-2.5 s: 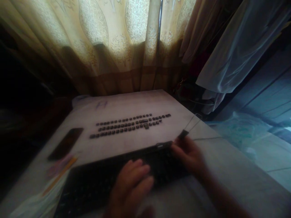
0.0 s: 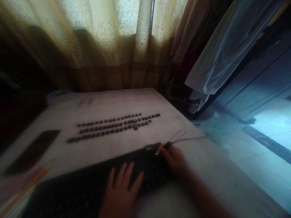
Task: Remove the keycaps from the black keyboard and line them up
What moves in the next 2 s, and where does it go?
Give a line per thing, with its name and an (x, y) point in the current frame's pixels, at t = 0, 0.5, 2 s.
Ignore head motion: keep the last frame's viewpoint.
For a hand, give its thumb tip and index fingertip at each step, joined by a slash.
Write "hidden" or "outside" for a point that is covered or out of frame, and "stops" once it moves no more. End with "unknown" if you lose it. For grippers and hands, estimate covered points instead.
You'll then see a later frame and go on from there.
wire keycap puller with black handle: (167, 146) (156, 174) (138, 176)
left hand: (137, 192)/(142, 174) (138, 193)/(137, 175) (129, 186)/(133, 178)
right hand: (161, 149)/(158, 153) (146, 179)/(142, 182) (143, 179)/(136, 174)

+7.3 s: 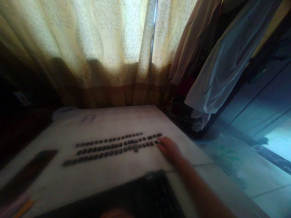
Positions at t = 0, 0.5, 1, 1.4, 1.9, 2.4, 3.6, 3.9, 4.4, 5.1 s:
wire keycap puller with black handle: hidden hidden hidden hidden hidden (181, 178) (174, 175) (174, 181) outside outside
right hand: (159, 144)/(157, 138) (155, 144)/(154, 143) (163, 154)/(158, 150) (141, 212)/(139, 210) (151, 196)/(150, 197) (169, 176)/(168, 173) (167, 177)/(165, 181) (166, 179)/(163, 184) outside outside

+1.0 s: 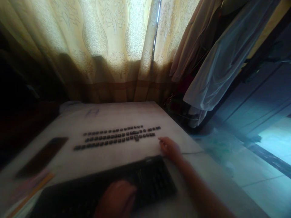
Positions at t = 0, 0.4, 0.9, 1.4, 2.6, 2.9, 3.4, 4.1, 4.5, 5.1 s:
wire keycap puller with black handle: hidden hidden hidden (173, 156) (168, 156) (168, 158) (149, 188) (150, 187) (155, 210) (155, 210)
left hand: (130, 198)/(135, 194) (130, 199)/(137, 195) (135, 209)/(139, 197) (145, 209)/(151, 194) (145, 203)/(151, 194) (145, 206)/(151, 191) (139, 199)/(143, 190) (133, 199)/(138, 195) (131, 190)/(134, 183) (138, 194)/(143, 191)
right hand: (161, 144)/(156, 141) (141, 186)/(139, 185) (149, 174)/(148, 176) (165, 159)/(164, 157) (163, 161)/(161, 165) (162, 162)/(159, 166) (146, 187)/(142, 192) (145, 190)/(139, 191) (147, 181)/(140, 177) (141, 195)/(135, 187)

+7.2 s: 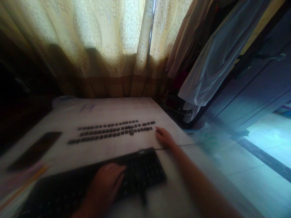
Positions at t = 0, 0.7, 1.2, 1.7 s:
left hand: (121, 174)/(126, 169) (121, 187)/(126, 176) (122, 196)/(128, 185) (117, 208)/(124, 196)
right hand: (157, 133)/(154, 127) (142, 195)/(132, 193) (143, 194)/(136, 190) (154, 181)/(149, 176)

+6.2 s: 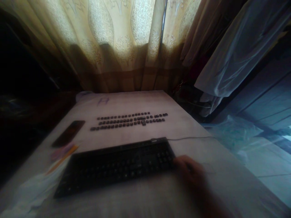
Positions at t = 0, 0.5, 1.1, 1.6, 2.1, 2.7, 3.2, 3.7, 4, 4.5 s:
wire keycap puller with black handle: (190, 168) (189, 166) (193, 135) (177, 142) (173, 142) (176, 143) (178, 140) (159, 154) (147, 163) hidden
right hand: (178, 160)/(175, 164) (178, 158)/(175, 162) (182, 138)/(182, 139) (171, 144)/(170, 146) (170, 146)/(168, 147) (171, 145)/(170, 148) (171, 142)/(170, 145) (148, 166)/(144, 166) (150, 160)/(144, 154) unknown

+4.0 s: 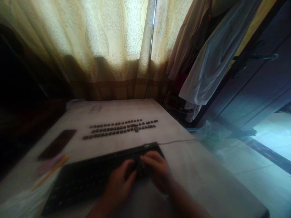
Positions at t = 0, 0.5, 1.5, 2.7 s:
wire keycap puller with black handle: (140, 167) hidden hidden (148, 158)
black keycap: hidden hidden (145, 144) (158, 124)
left hand: (134, 172)/(136, 164) (134, 168)/(133, 159) (141, 152)/(143, 146) (137, 161)/(141, 152)

